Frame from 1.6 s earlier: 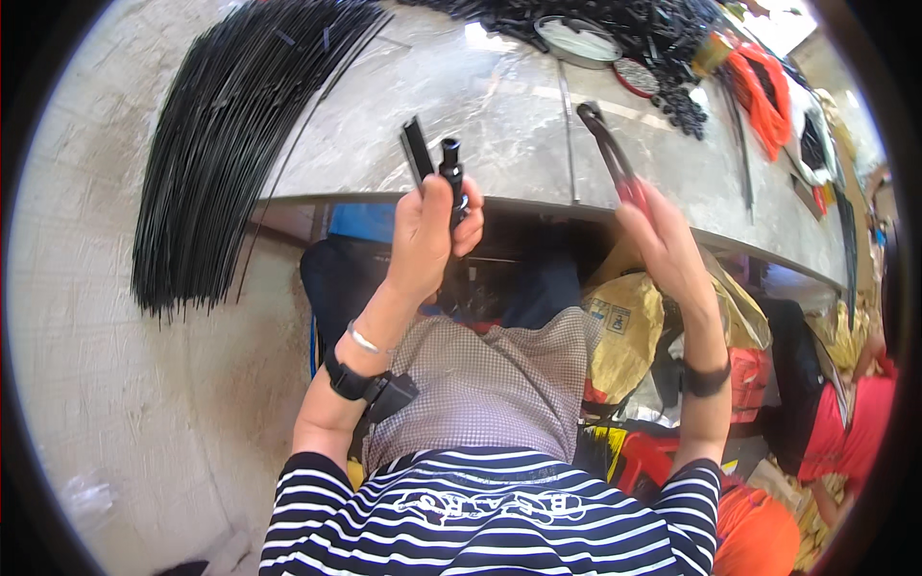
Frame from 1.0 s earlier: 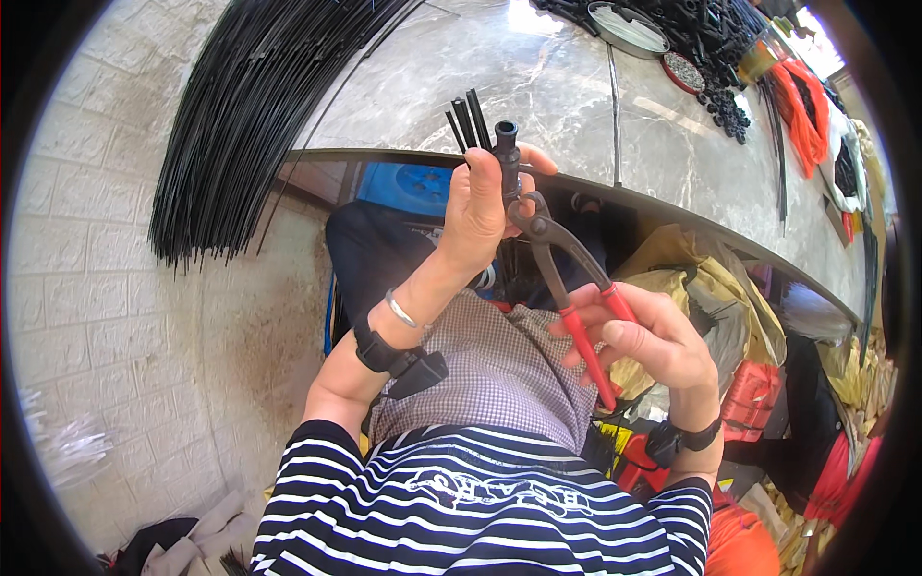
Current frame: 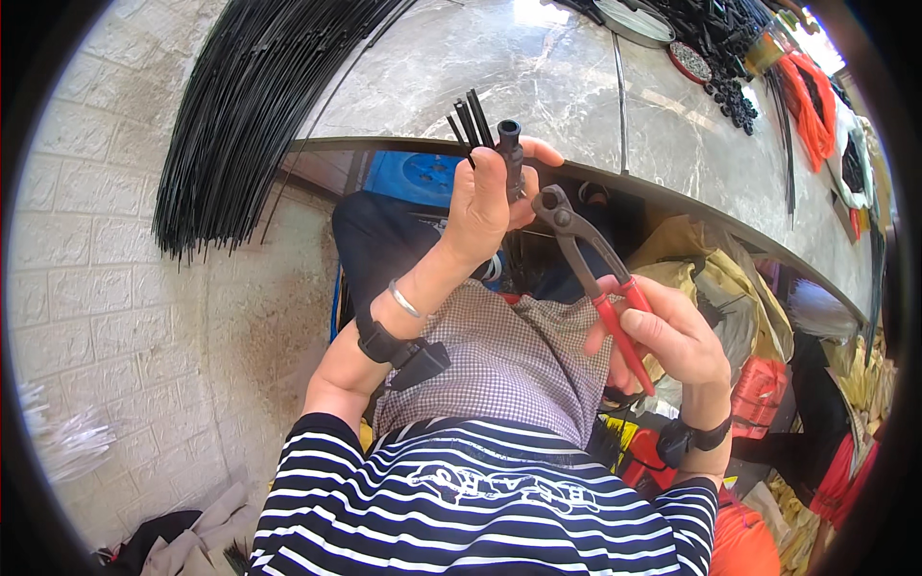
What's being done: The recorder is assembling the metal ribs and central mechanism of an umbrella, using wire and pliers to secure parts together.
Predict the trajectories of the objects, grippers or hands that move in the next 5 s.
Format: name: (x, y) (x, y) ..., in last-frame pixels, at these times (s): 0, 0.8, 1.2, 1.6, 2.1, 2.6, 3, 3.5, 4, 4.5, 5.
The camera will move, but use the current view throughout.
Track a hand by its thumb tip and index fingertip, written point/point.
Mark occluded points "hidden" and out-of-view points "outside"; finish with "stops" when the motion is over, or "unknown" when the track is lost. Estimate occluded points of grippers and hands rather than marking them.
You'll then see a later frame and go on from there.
black umbrella rib assembly: (507, 230) (511, 217) (408, 186) (421, 238) (489, 263) (707, 241) (597, 257) (582, 249) (586, 220) (612, 237) (616, 240)
red-handled pincer pliers: (595, 281) (582, 254) (685, 142) (697, 148) stops
left hand: (479, 146)/(553, 166) (487, 122)/(554, 143) (246, 102)/(353, 51) (132, 237)/(152, 229) (168, 287)/(195, 287) (508, 414)/(542, 381) (629, 160)/(659, 84) (627, 138)/(672, 91) (615, 110)/(663, 68) (654, 135)/(685, 87) (650, 135)/(699, 96)
right hand: (633, 310)/(598, 292) (590, 302)/(594, 289) (685, 168)/(701, 143) (689, 271)/(692, 255) (672, 250)/(640, 230) (806, 152)/(747, 157) (612, 182)/(571, 208) (610, 177)/(541, 179) (612, 163)/(648, 107) (704, 164)/(721, 113) (721, 167)/(741, 146)

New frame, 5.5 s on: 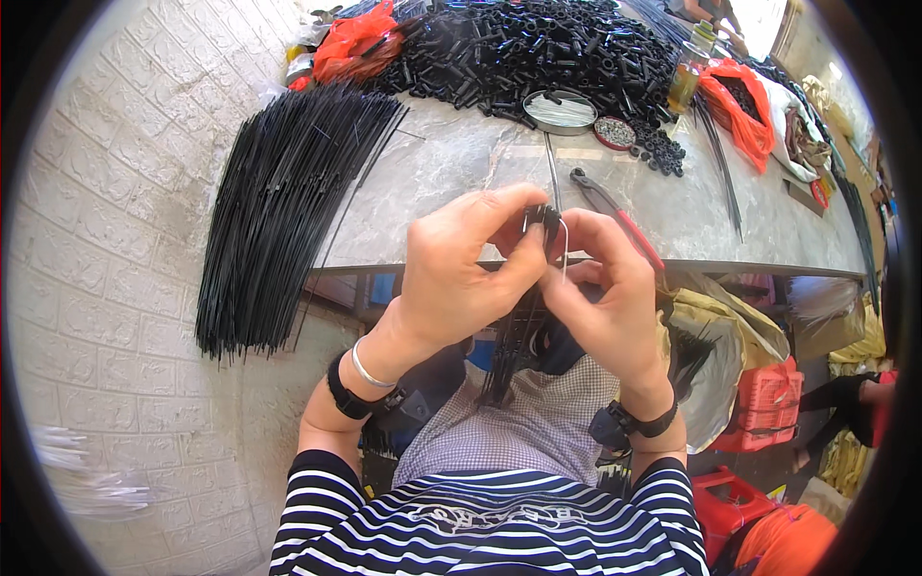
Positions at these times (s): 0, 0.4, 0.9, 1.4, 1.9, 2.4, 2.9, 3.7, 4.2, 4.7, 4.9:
black umbrella rib assembly: (519, 317) (524, 319) (526, 317) (527, 299) (524, 276) (512, 275) (515, 292) (507, 313) (505, 323) stops
round black plastic notch cap: hidden hidden hidden hidden hidden (637, 154) (641, 180) (545, 216) (531, 218) (519, 219) (515, 221)
left hand: (526, 231)/(536, 195) (532, 235)/(547, 204) (532, 231)/(550, 202) (533, 236)/(542, 194) (521, 245)/(529, 198) (505, 240)/(511, 192) (518, 232)/(525, 190) (532, 236)/(542, 189) (517, 244)/(531, 196) (505, 238)/(517, 196) (502, 239)/(516, 195)
right hand: (542, 274)/(553, 215) (533, 269)/(561, 221) (541, 265)/(548, 227) (529, 260)/(544, 228) (660, 152)/(661, 149) (641, 166)/(642, 160) (640, 183)/(641, 175) (576, 232)/(564, 202) (554, 246)/(539, 201) (535, 243)/(534, 209) (541, 232)/(541, 207)

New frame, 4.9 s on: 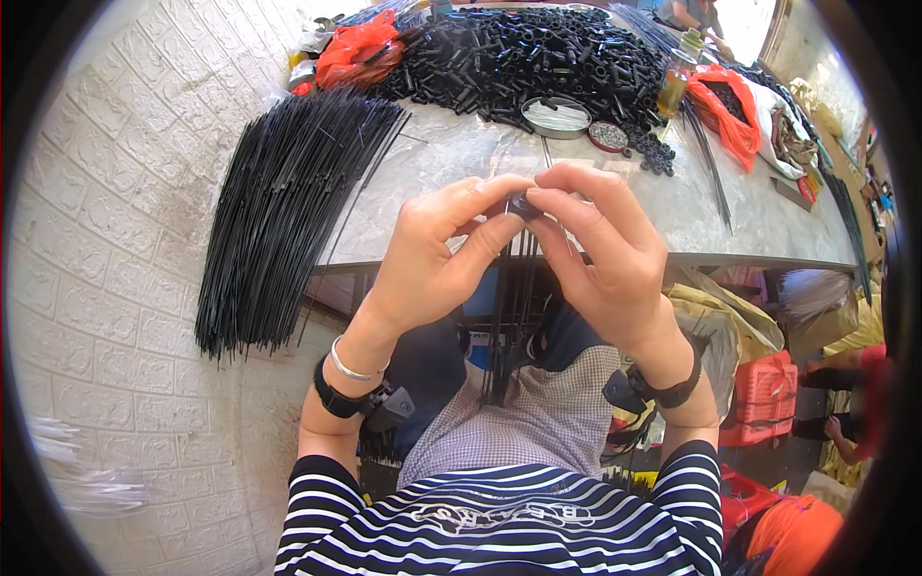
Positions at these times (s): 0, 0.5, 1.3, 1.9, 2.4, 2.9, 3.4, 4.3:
black umbrella rib assembly: (513, 300) (510, 297) (518, 286) (530, 263) (524, 272) (510, 289) (513, 296) (509, 298)
round black plastic notch cap: (524, 204) (516, 200) (516, 215) (521, 199) (523, 199) (505, 204) (514, 203) (520, 198)
left hand: (512, 222)/(524, 183) (523, 218)/(529, 182) (517, 222)/(533, 207) (519, 202)/(536, 199) (527, 208)/(538, 199) (507, 214)/(522, 203) (504, 211)/(525, 186) (508, 226)/(512, 176)
right hand: (548, 216)/(550, 189) (539, 216)/(540, 187) (528, 249)/(544, 221) (535, 233)/(542, 211) (540, 231)/(545, 213) (523, 240)/(530, 224) (526, 244)/(541, 226) (523, 247)/(534, 210)

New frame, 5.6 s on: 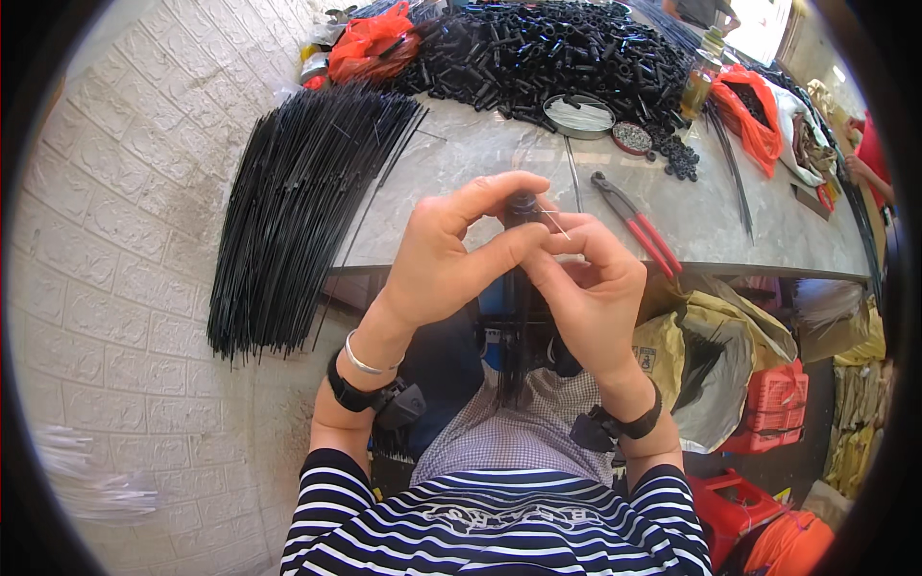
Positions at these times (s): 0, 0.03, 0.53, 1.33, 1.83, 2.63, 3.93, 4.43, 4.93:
black umbrella rib assembly: (516, 305) (515, 305) (501, 306) (501, 246) (537, 278) (496, 311) (502, 314) (503, 314) (509, 321)
round black plastic notch cap: (521, 203) (521, 203) (499, 208) (435, 102) (522, 210) (495, 263) (506, 266) (508, 272) (508, 289)
left hand: (530, 238)/(540, 186) (529, 237)/(539, 185) (506, 231)/(524, 196) (413, 118)/(495, 77) (474, 188)/(554, 166) (462, 254)/(525, 227) (487, 242)/(537, 240) (486, 245)/(531, 229) (489, 263)/(528, 240)
right hand: (526, 251)/(533, 243) (523, 250)/(531, 243) (504, 257)/(517, 254) (499, 267)/(491, 243) (580, 274)/(592, 219) (515, 285)/(518, 261) (503, 289)/(515, 253) (522, 287)/(520, 270) (532, 297)/(523, 295)

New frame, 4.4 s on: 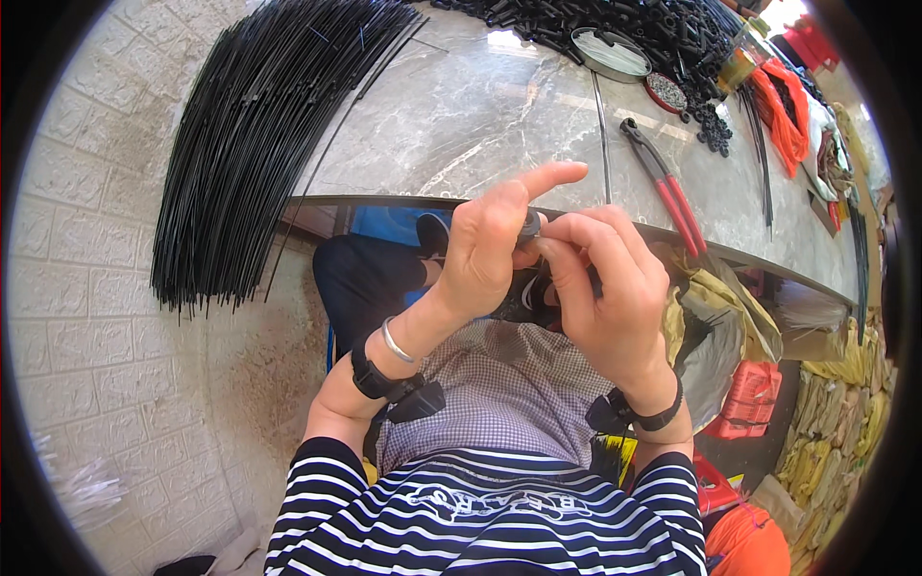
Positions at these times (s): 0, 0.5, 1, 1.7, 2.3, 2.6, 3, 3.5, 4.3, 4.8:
black umbrella rib assembly: (519, 281) (527, 291) (495, 253) (490, 263) (497, 271) (500, 276) (508, 285) stops
red-handled pincer pliers: (666, 183) (666, 183) (668, 176) (575, 288) (580, 297) (574, 314) (578, 324) (575, 326) (575, 324) (564, 323)
round black plastic notch cap: (529, 223) (531, 248) (499, 201) (495, 213) (501, 224) (507, 228) (516, 235) (517, 235) (517, 227) (511, 221)
left hand: (509, 186)/(562, 171) (512, 211)/(561, 185) (481, 155)/(513, 214) (470, 160)/(524, 223) (484, 173)/(532, 231) (488, 178)/(537, 234) (502, 190)/(547, 242) (505, 193)/(549, 243) (504, 184)/(545, 239) (499, 181)/(530, 238)
right hand: (548, 248)/(552, 226) (562, 263)/(545, 257) (664, 182)/(668, 166) (592, 317)/(582, 272) (585, 328)/(583, 294) (578, 354)/(578, 316) (567, 364)/(581, 333) (564, 375)/(578, 346) (585, 358)/(592, 320) (588, 361)/(556, 316)

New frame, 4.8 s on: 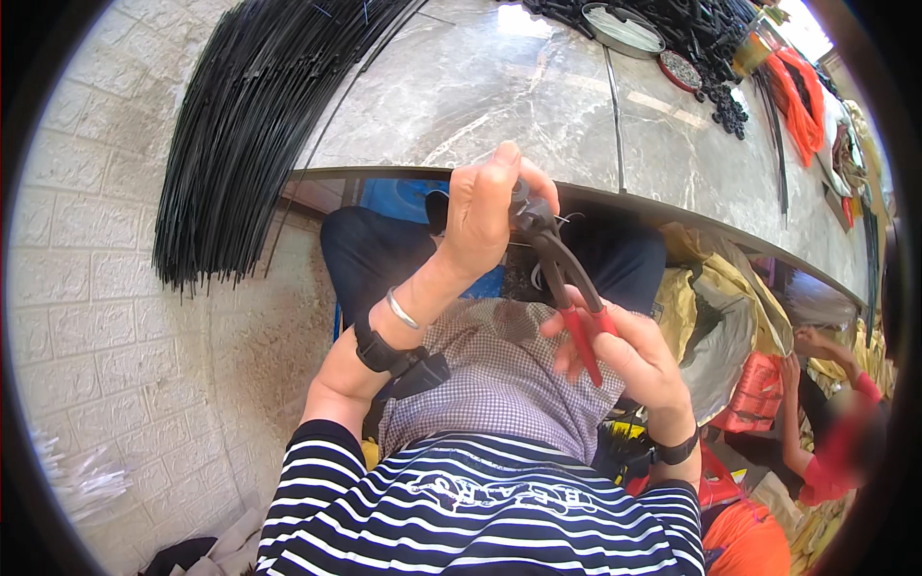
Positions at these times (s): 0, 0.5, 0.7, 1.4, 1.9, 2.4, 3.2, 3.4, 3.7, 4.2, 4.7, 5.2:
black umbrella rib assembly: (513, 252) (513, 254) (514, 254) (504, 212) (531, 204) (523, 207) (520, 241) (516, 251) (504, 258) stops
red-handled pincer pliers: (573, 297) (578, 302) (583, 299) (665, 188) (694, 151) stops
round black plastic notch cap: (519, 190) (516, 191) (519, 191) (506, 151) (521, 151) (514, 163) (510, 188) (508, 199) (495, 203) (507, 189) stops
tiny silver metal pin: hidden hidden hidden hidden hidden hidden (713, 71) (706, 104) (671, 146) (538, 197) (529, 189) (530, 189)
left hand: (505, 147)/(539, 209) (500, 146)/(542, 208) (507, 150)/(533, 207) (471, 128)/(534, 143) (506, 145)/(532, 166) (504, 160)/(525, 180) (500, 190)/(524, 199) (495, 200)/(523, 207) (484, 207)/(517, 209) (501, 198)/(534, 178) (510, 196)/(526, 148) (512, 195)/(526, 148)
right hand: (598, 341)/(566, 293) (617, 331)/(567, 303) (613, 328)/(570, 323) (659, 225)/(667, 191) (699, 98)/(698, 92) (686, 70)/(686, 70) (728, 83)/(714, 72) (722, 119)/(705, 103) (686, 158)/(674, 138) (549, 209)/(552, 188) (542, 199)/(545, 178) (545, 199)/(550, 181)

